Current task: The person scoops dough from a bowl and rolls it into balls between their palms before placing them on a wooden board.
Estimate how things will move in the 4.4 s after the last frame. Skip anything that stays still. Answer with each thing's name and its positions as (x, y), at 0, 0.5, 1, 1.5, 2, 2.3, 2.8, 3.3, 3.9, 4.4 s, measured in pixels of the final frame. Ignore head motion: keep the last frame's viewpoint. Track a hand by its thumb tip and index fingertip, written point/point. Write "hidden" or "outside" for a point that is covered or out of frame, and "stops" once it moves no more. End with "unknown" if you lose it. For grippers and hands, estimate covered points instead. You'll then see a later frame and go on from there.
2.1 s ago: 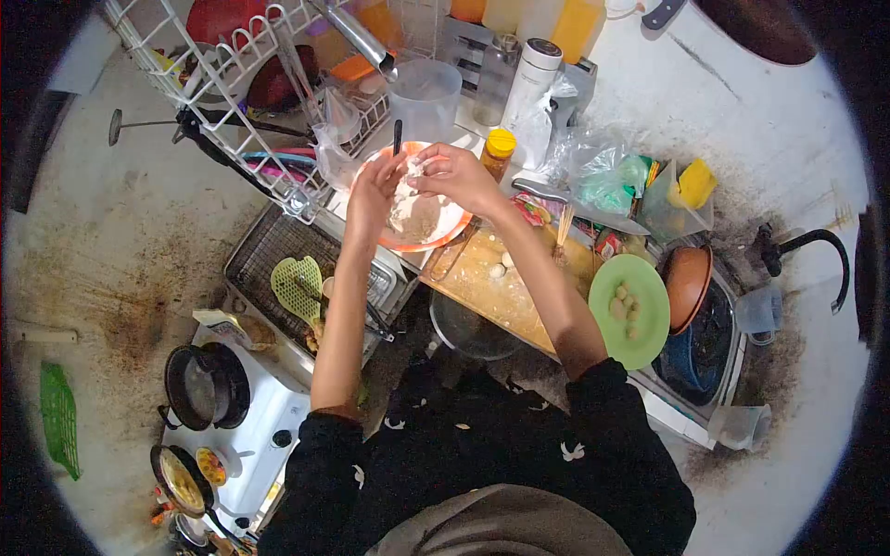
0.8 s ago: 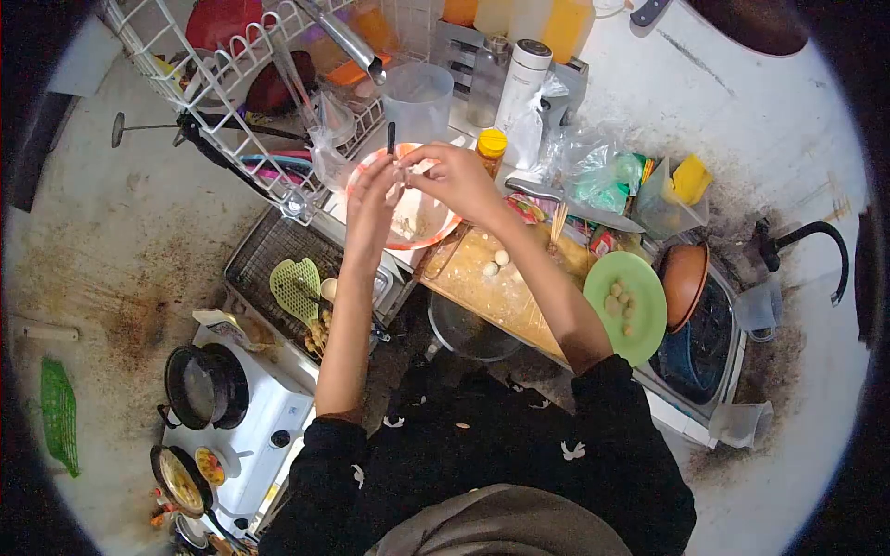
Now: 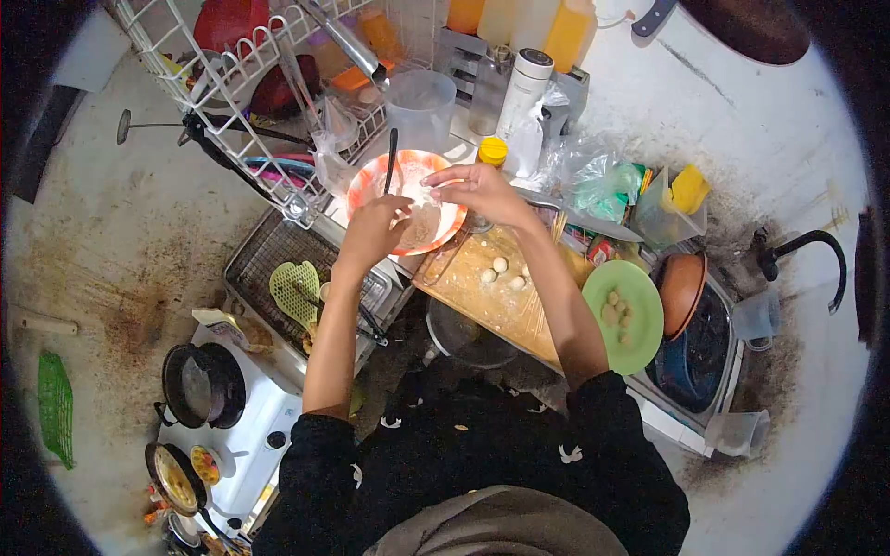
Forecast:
small dough ball: (428, 188) hidden hidden hidden (491, 298) (486, 313) (525, 309) (511, 325) (503, 312) (498, 303)
left hand: (412, 213)/(408, 211) (393, 179)/(432, 166) (406, 199)/(438, 178) (428, 220)/(461, 191) (426, 243)/(448, 165) (429, 234)/(456, 177) (484, 261)/(500, 196) (461, 244)/(472, 171) (477, 263)/(494, 197) (433, 243)/(464, 171)
right hand: (434, 194)/(427, 182) (406, 208)/(411, 167) (406, 263)/(434, 200) (468, 216)/(500, 161) (564, 330)/(534, 197) (484, 299)/(529, 206) (542, 278)/(558, 198) (548, 358)/(562, 228) (529, 293)/(558, 210) (551, 280)/(549, 203)

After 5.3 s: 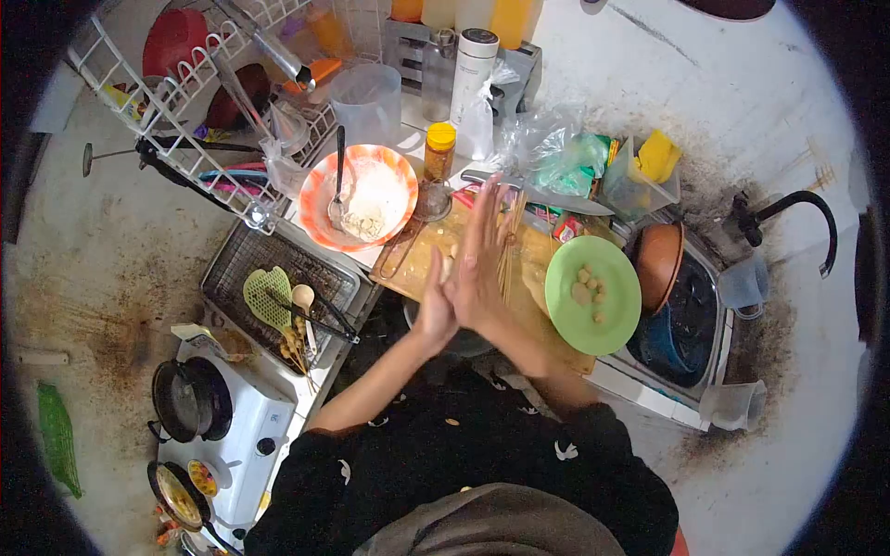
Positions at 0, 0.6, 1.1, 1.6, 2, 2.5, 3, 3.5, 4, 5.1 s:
left hand: (429, 244)/(468, 234) (414, 239)/(456, 224) (471, 248)/(472, 222) (480, 233)/(478, 185) (460, 221)/(464, 193) (328, 215)/(334, 197) (373, 253)/(339, 198) (375, 251)/(330, 188) (374, 247)/(314, 181) (332, 188)/(316, 166)
right hand: (438, 267)/(476, 193) (439, 291)/(477, 226) (488, 235)/(521, 189) (583, 231)/(593, 200) (554, 209)/(558, 185) (368, 203)/(361, 199) (373, 231)/(366, 225) (372, 221)/(381, 220) (369, 226)/(377, 227) (366, 194)/(362, 188)

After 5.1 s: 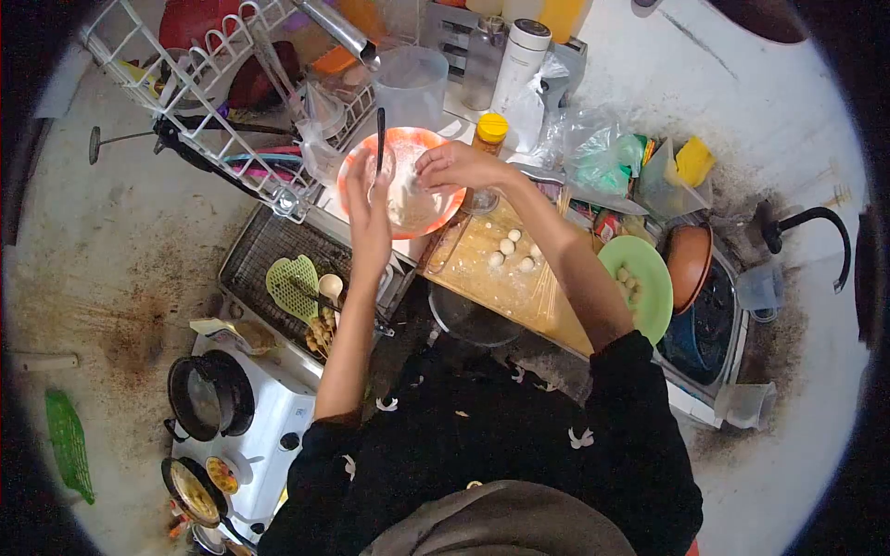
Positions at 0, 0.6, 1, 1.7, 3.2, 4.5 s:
left hand: (388, 178)/(366, 153) (386, 159)/(402, 148) (389, 161)/(411, 137) (404, 165)/(426, 147) (523, 187)/(555, 176) (611, 250)/(613, 242)
right hand: (419, 185)/(412, 178) (410, 193)/(409, 186) (385, 161)/(404, 118) (382, 188)/(397, 133) (487, 209)/(508, 143) (650, 263)/(649, 222)

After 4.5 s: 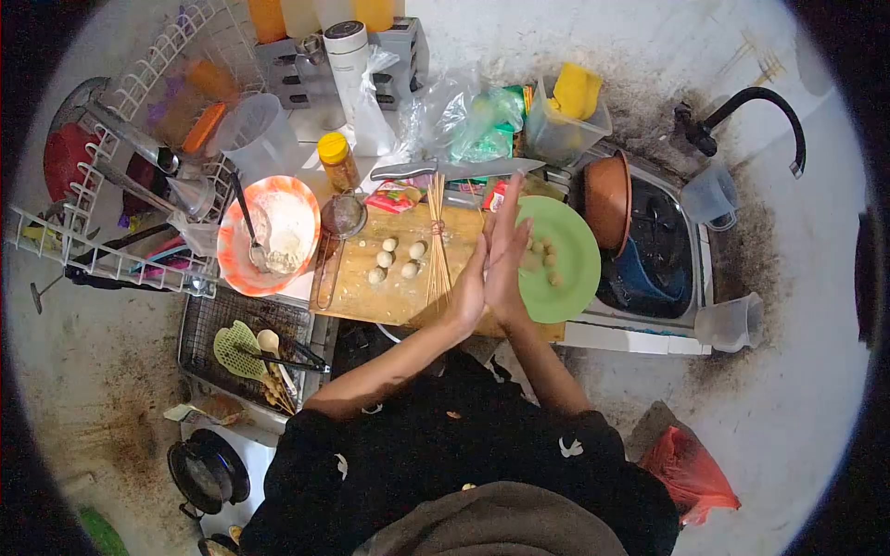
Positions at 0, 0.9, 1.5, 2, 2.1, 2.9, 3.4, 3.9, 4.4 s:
small dough ball: hidden (463, 281) (466, 275) (470, 270) (470, 269) (472, 272) (461, 266) (470, 262) hidden
left hand: (475, 229)/(487, 215) (450, 208)/(459, 182) unknown
right hand: (506, 234)/(509, 182) (500, 247)/(508, 191) (529, 230)/(517, 183) (472, 252)/(501, 185) (483, 241)/(510, 180) (500, 222)/(521, 172) (514, 211)/(506, 166) (505, 219)/(502, 154) (419, 242)/(445, 172)

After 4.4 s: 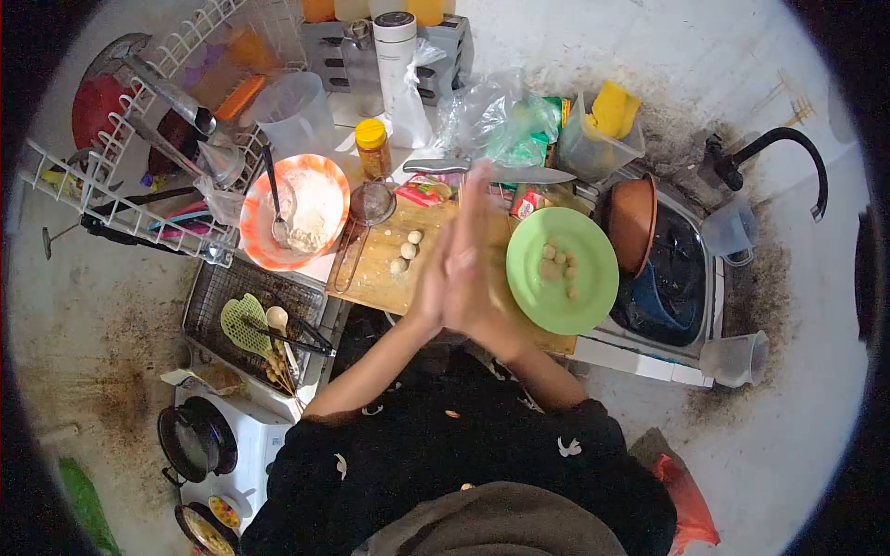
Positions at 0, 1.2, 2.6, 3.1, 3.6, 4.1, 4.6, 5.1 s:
small lump of dough: hidden hidden hidden (307, 236) (294, 225) (278, 211) (282, 221) (286, 209)
left hand: (453, 230)/(466, 203) (414, 237)/(411, 210) (290, 263)/(281, 251) (290, 268)/(285, 255) (279, 272)/(243, 261) (253, 187)/(280, 169) (256, 190)/(282, 165) (260, 193)/(285, 172)
right hand: (453, 236)/(486, 171) (438, 232)/(432, 219) (291, 242)/(292, 240) (316, 239)/(309, 235) (309, 218)/(303, 209) (280, 218)/(279, 208) (285, 225)/(274, 215) (279, 210)/(274, 199)

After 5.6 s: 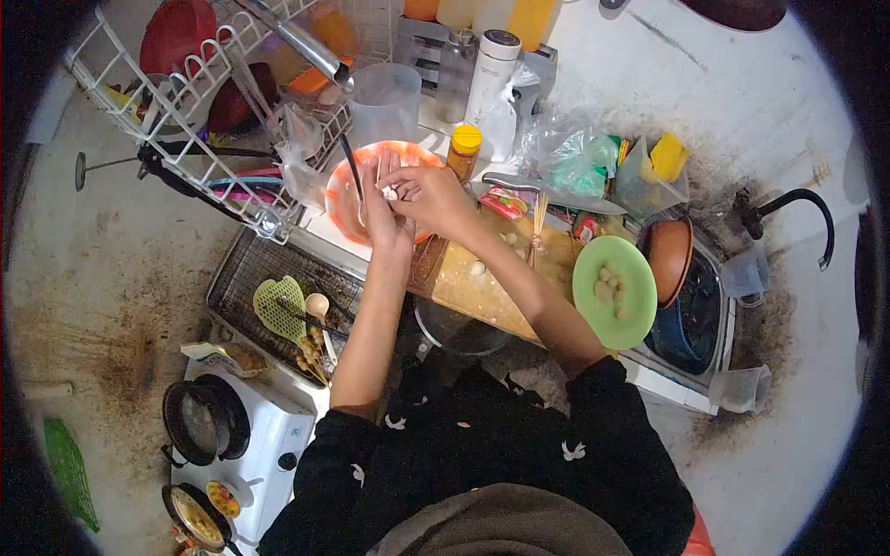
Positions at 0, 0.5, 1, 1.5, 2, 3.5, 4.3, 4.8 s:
small lump of dough: (389, 193) (371, 208) (411, 197) (390, 196) (386, 199) hidden hidden hidden
left hand: (361, 165)/(376, 154) (335, 176)/(346, 161) (398, 175)/(405, 160) (360, 179)/(376, 168) (369, 187)/(375, 167) (358, 148)/(403, 124) (358, 153)/(400, 132) (380, 190)/(417, 149)
right hand: (391, 205)/(388, 188) (406, 169)/(405, 158) (413, 162)/(415, 151) (396, 170)/(395, 158) (386, 182)/(390, 147) (324, 194)/(330, 135) (336, 196)/(341, 128) (373, 210)/(376, 133)

